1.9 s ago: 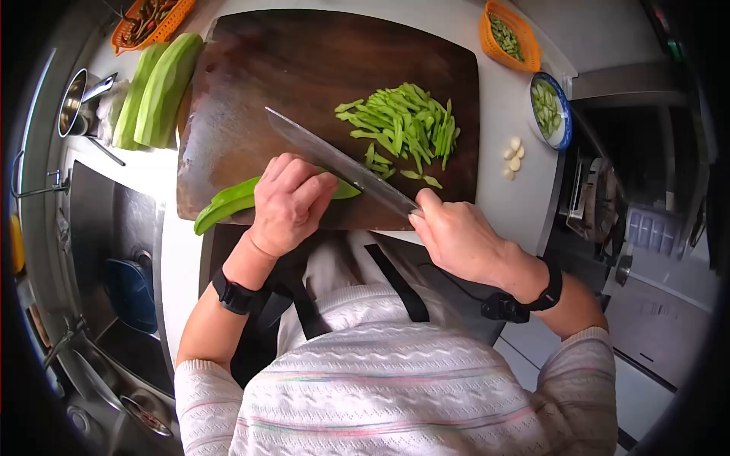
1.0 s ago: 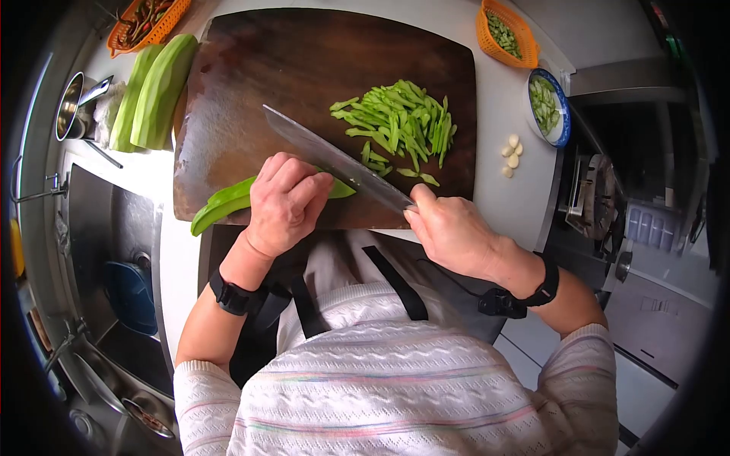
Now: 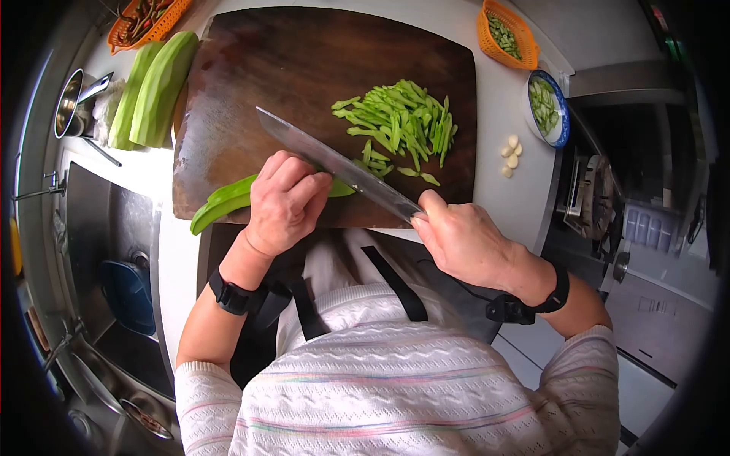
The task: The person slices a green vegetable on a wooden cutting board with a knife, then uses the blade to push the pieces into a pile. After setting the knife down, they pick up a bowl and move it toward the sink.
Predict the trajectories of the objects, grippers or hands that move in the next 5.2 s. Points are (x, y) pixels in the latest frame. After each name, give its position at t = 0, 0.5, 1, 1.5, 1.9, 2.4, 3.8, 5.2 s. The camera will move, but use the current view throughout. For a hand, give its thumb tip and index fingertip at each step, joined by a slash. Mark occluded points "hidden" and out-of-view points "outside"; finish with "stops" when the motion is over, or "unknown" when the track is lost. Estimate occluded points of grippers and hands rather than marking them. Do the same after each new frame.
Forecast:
steel cleaver: (342, 168) (338, 164) (312, 157) (337, 162) (331, 168) (333, 167) (331, 165) (317, 161)
left hand: (323, 185)/(329, 178) (319, 183)/(327, 177) (319, 182)/(328, 175) (312, 188)/(320, 180) (314, 185)/(321, 181) (312, 187)/(319, 179) stops
right hand: (415, 222)/(432, 219) (406, 212)/(419, 209) (396, 213)/(401, 205) (405, 213)/(420, 209) (408, 224)/(421, 220) (405, 221)/(421, 218) (401, 214)/(416, 211) (384, 209)/(401, 204)

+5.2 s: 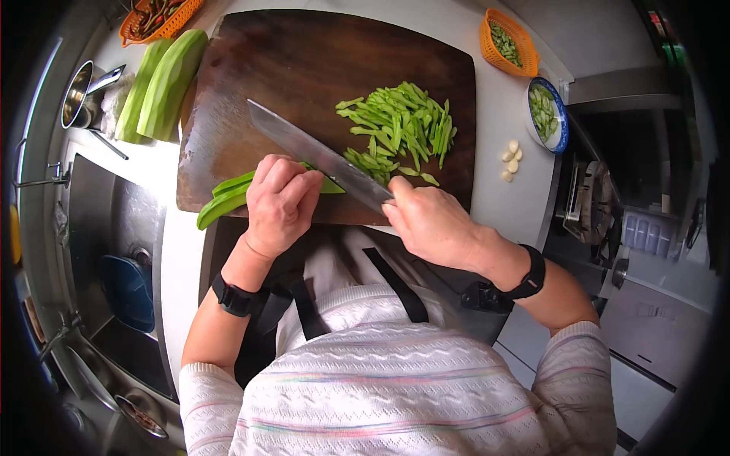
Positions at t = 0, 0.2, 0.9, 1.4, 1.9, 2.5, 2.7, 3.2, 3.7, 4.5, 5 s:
steel cleaver: (322, 158) (331, 162) (332, 163) (328, 164) (368, 158) (420, 169) (407, 178) (417, 165) (413, 174) (402, 173) (395, 168)
long curved green pepper strip: (267, 193) (265, 193) (264, 192) (262, 192) (264, 196) (261, 194) (253, 174) (334, 193) (347, 204) stops
shorter hollow green pepper strip: (260, 176) (258, 175) (256, 175) (254, 175) (258, 182) (254, 186) (243, 171) (253, 147) stops
pile of green pepper slices: (400, 124) (400, 124) (400, 124) (400, 124) (404, 126) (414, 130) stops
left hand: (313, 182)/(318, 174) (312, 183)/(317, 176) (310, 182)/(316, 176) (310, 184)/(315, 176) (311, 181)/(318, 179) (286, 201)/(318, 173) (272, 177)/(301, 148) (354, 201)/(389, 175) (385, 193)/(392, 186) (384, 186)/(390, 180) (384, 185)/(391, 181)
right hand: (386, 206)/(402, 202) (400, 215)/(415, 213) (399, 213)/(414, 211) (396, 221)/(411, 217) (434, 211)/(446, 206) (463, 228)/(473, 225) (455, 226)/(463, 220) (462, 213)/(469, 207) (469, 217)/(475, 209) (464, 215)/(472, 209) (458, 212)/(465, 206)

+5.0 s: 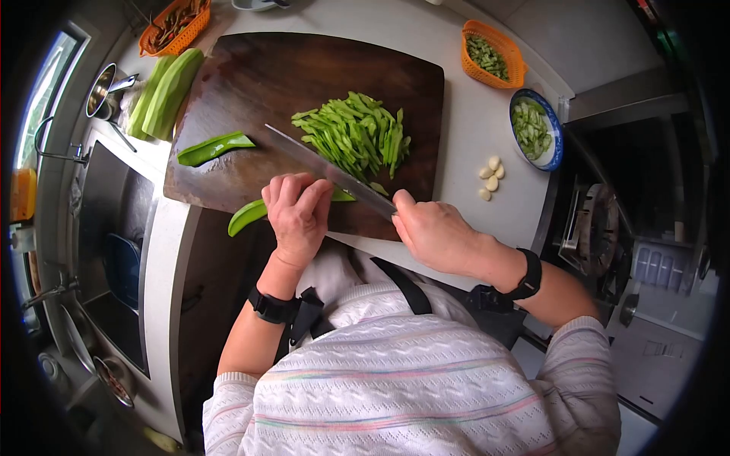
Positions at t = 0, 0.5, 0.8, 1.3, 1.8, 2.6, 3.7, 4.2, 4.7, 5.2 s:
steel cleaver: (332, 172) (346, 180) (349, 178) (344, 176) (338, 174) (344, 180) (323, 173) (340, 182) stops
right hand: (397, 221)/(407, 215) (411, 224)/(421, 220) (415, 221)/(427, 217) (410, 218)/(421, 213) (402, 212)/(415, 205) (412, 223)/(425, 218) (393, 215)/(401, 208) (409, 224)/(420, 218) stops

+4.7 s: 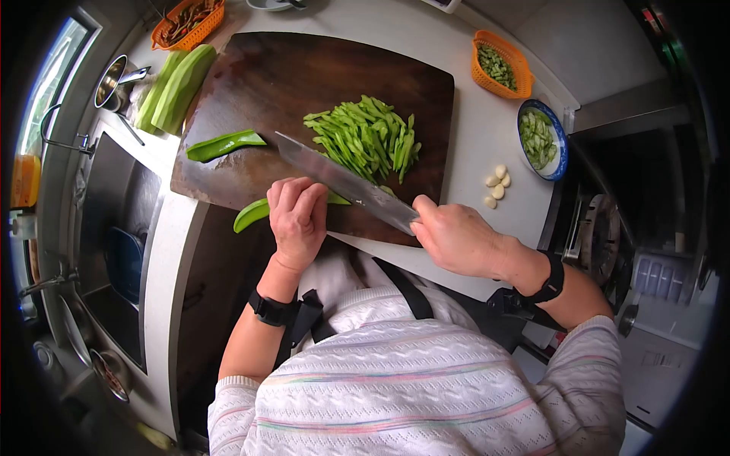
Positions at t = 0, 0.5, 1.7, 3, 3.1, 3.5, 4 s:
steel cleaver: (346, 184) (348, 184) (356, 195) (350, 192) (333, 182) (352, 192) (352, 190)
right hand: (415, 226)/(427, 222) (414, 225)/(426, 221) (423, 239)/(434, 230) (413, 235)/(427, 227) (402, 226)/(413, 220) (420, 235)/(433, 225) (421, 232)/(434, 226)

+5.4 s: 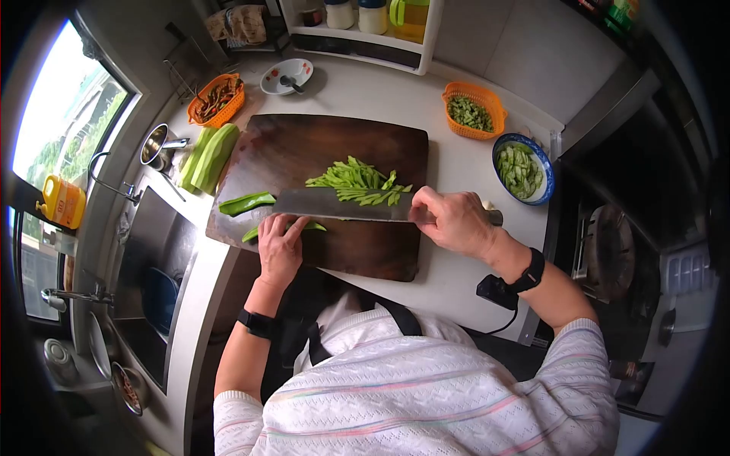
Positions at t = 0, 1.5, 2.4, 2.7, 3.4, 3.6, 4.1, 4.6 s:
steel cleaver: (346, 205) (396, 210) (347, 235) (343, 241) (341, 237) (342, 239) (333, 234) (336, 230)
long curved green pepper strip: (282, 227) (282, 227) (300, 242) stops
pile of green pepper slices: (359, 185) (341, 189) stops
left hand: (294, 237)/(306, 219) (293, 240)/(301, 221) (323, 239)/(323, 234) stops
right hand: (416, 219)/(421, 209) (439, 258)/(448, 260) (399, 283)/(398, 266) (404, 287)/(401, 272) (402, 278)/(403, 269) (403, 280)/(404, 271) (396, 275)/(397, 268) (395, 269)/(397, 263)

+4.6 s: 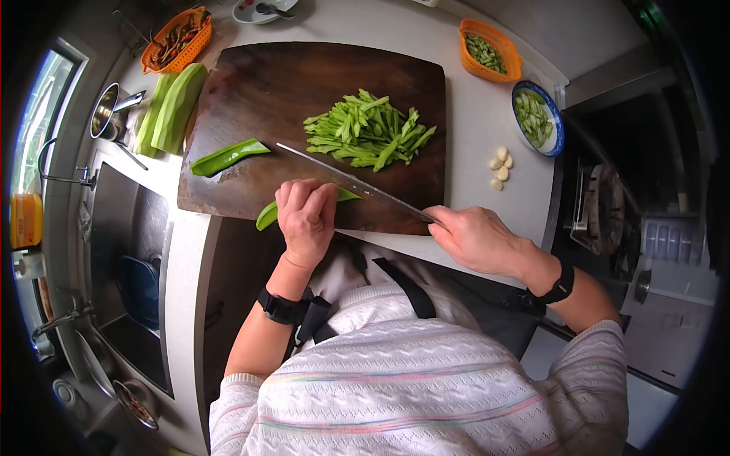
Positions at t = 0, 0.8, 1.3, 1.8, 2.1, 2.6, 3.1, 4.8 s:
steel cleaver: (355, 184) (352, 188) (353, 189) (344, 182) (328, 180) (339, 184) (324, 181) (326, 179)
right hand: (434, 229)/(432, 221) (427, 230)/(428, 225) (434, 232)/(432, 223) (428, 227)/(428, 221) (406, 224)/(407, 218) (418, 226)/(418, 218) (404, 221)/(406, 217) (402, 222)/(405, 220)

